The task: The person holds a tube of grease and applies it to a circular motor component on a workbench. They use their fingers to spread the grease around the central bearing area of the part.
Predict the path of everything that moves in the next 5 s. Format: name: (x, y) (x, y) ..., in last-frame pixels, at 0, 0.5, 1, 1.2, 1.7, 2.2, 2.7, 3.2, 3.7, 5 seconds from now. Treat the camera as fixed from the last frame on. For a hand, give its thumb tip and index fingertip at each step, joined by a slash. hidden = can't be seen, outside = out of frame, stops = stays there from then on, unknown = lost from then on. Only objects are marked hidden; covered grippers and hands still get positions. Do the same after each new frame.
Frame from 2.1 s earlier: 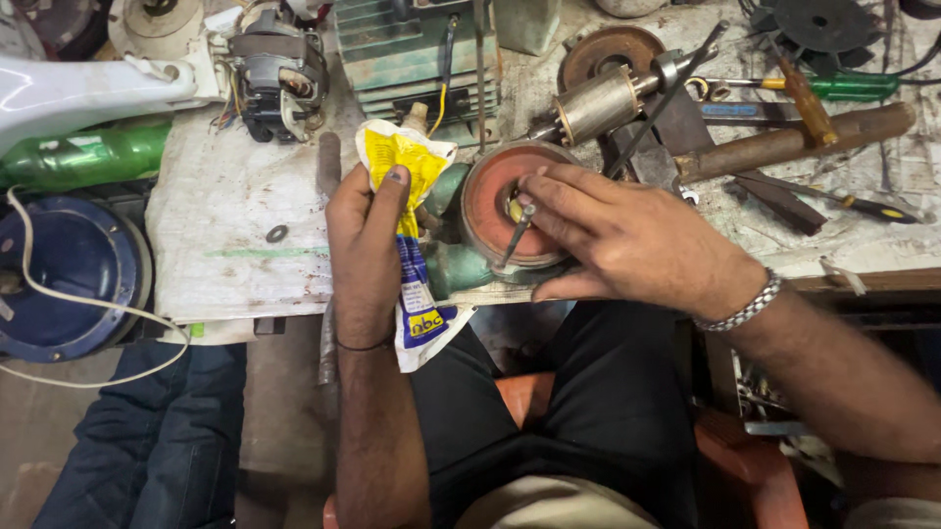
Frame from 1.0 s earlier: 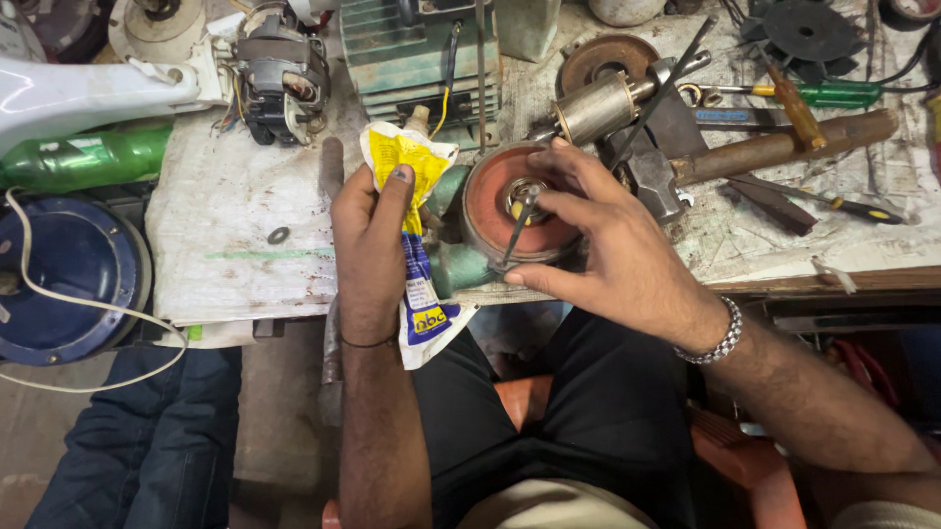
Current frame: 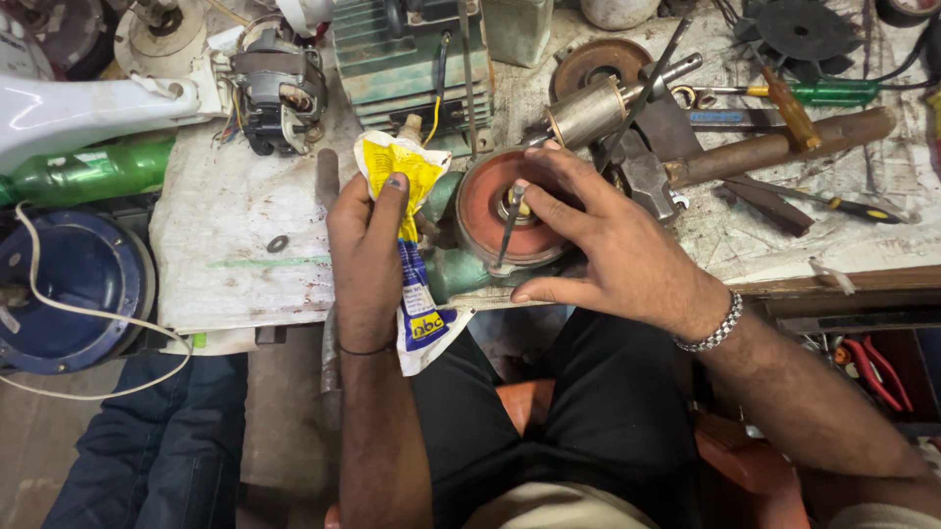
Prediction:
right hand: (520, 307)/(519, 190) (534, 291)/(529, 197) (515, 307)/(514, 200) (507, 311)/(511, 211) (532, 322)/(516, 215) (508, 314)/(511, 186) (554, 306)/(549, 219) (507, 307)/(515, 201) (497, 321)/(508, 203) (521, 291)/(533, 200)

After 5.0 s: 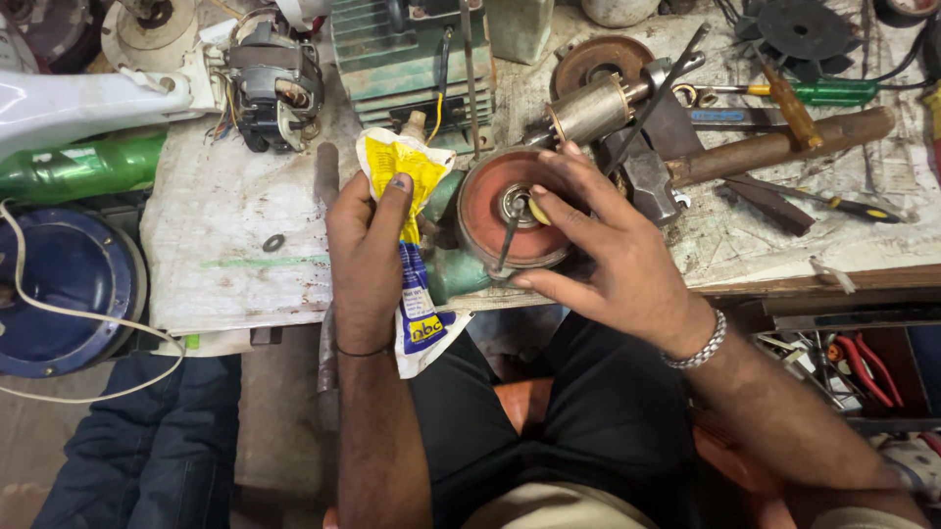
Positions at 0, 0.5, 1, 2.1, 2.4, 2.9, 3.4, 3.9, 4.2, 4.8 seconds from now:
right hand: (522, 291)/(534, 198) (506, 309)/(520, 189) (497, 309)/(534, 214) (477, 299)/(507, 196) (523, 300)/(518, 196) (504, 318)/(530, 203) (504, 299)/(524, 197) (488, 322)/(506, 200) (540, 331)/(509, 207) (500, 305)/(512, 182)

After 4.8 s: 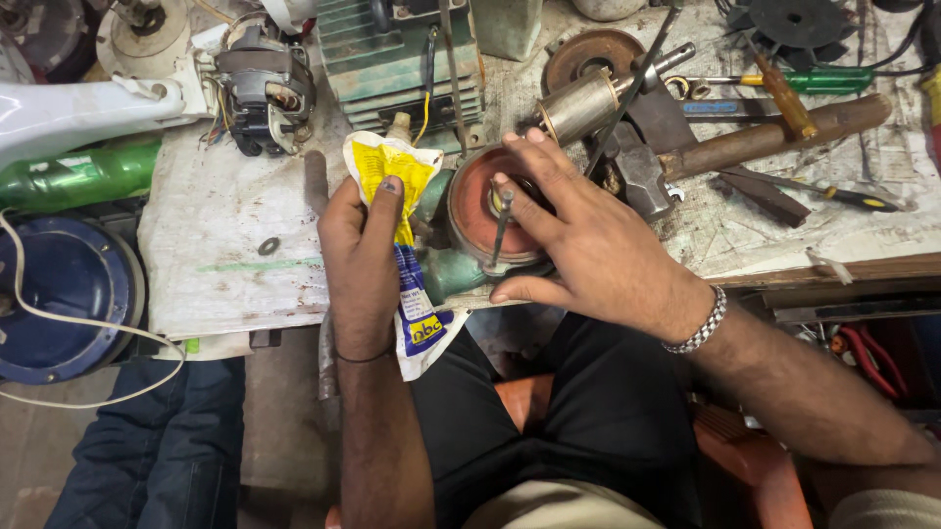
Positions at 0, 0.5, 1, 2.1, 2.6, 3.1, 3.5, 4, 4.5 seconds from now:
right hand: (495, 303)/(504, 180) (521, 294)/(522, 185) (495, 298)/(511, 182) (512, 315)/(510, 190) (534, 306)/(528, 189) (510, 297)/(507, 172) (505, 317)/(491, 192) (529, 334)/(499, 218) (501, 320)/(500, 176)

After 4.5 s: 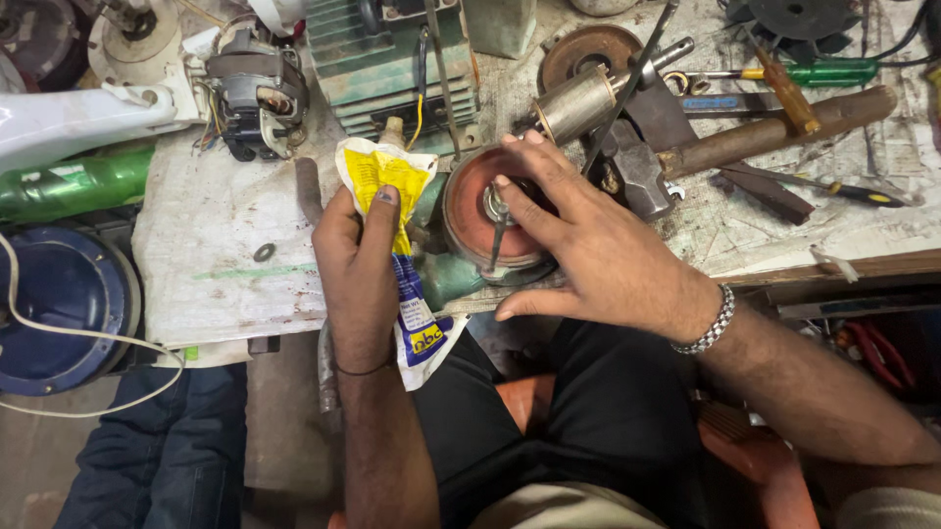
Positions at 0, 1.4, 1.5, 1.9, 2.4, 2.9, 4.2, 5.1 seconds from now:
right hand: (500, 322)/(497, 177) (513, 313)/(487, 195) (519, 309)/(490, 204) (526, 304)/(533, 186) (516, 290)/(535, 177) (554, 295)/(548, 190) (516, 320)/(517, 178) (538, 332)/(525, 229)

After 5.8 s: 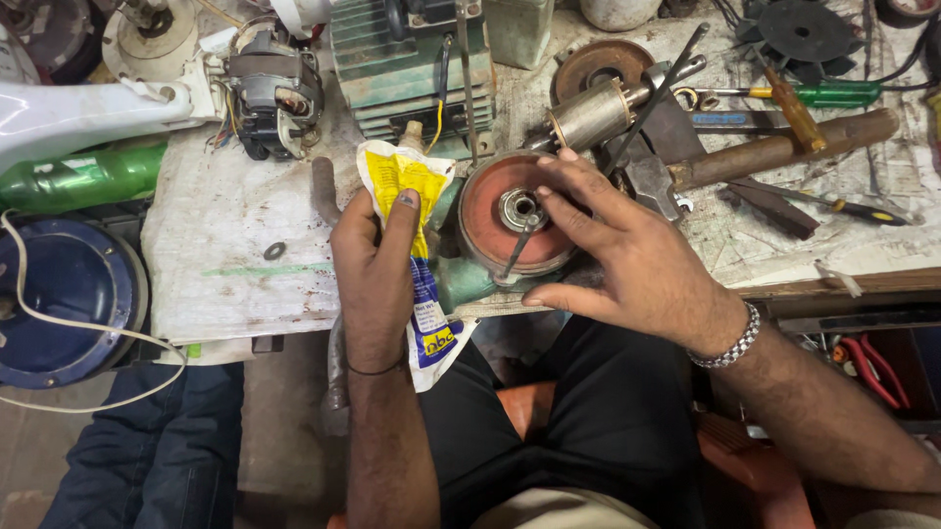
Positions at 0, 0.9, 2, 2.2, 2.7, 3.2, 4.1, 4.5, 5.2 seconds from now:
yellow, blue and white grease tube: (418, 257) (419, 258) (417, 257) (412, 258) (442, 347) (483, 345) (497, 350) (504, 352) (430, 359)
left hand: (410, 198)/(422, 195) (410, 199)/(423, 198) (409, 196)/(418, 193) (402, 207)/(408, 193) (464, 355)/(457, 317) (501, 342)/(491, 327) (497, 355)/(491, 325) (507, 368)/(496, 346) (437, 329)/(437, 320)
right hand: (533, 310)/(543, 197) (523, 310)/(552, 202) (510, 297)/(552, 173) (554, 283)/(592, 171) (631, 283)/(583, 244) (702, 297)/(570, 255) (681, 345)/(574, 287) (674, 345)/(580, 283) (693, 330)/(604, 267)

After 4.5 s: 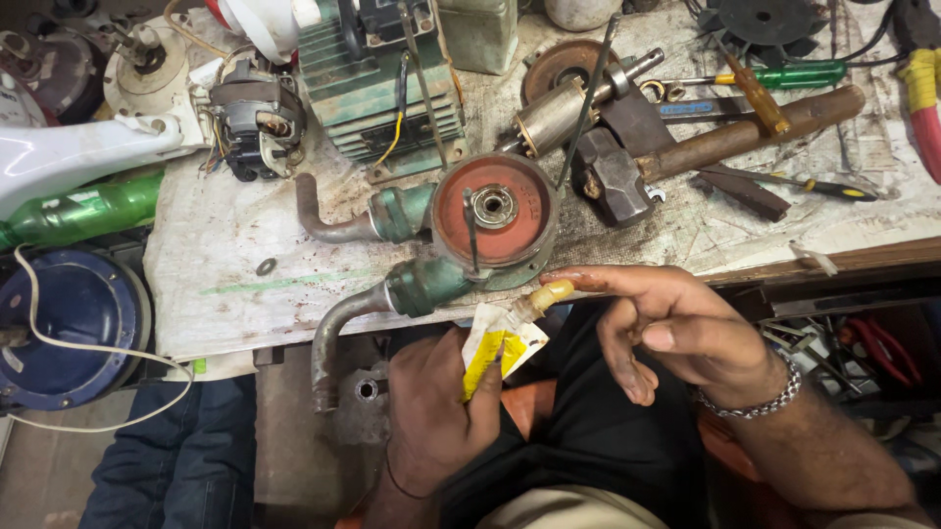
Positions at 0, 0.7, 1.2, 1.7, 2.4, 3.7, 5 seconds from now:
yellow, blue and white grease tube: (491, 351) (416, 361) (360, 245) (399, 250) stops
left hand: (495, 366)/(483, 345) (421, 332)/(421, 323) (328, 190)/(341, 171) (369, 186)/(381, 159) (372, 188)/(391, 171) stops
right hand: (652, 334)/(562, 279) (669, 318)/(583, 261) (529, 294)/(544, 172) (517, 292)/(526, 179) (515, 296)/(521, 189) (503, 302)/(512, 179) (519, 301)/(523, 182)

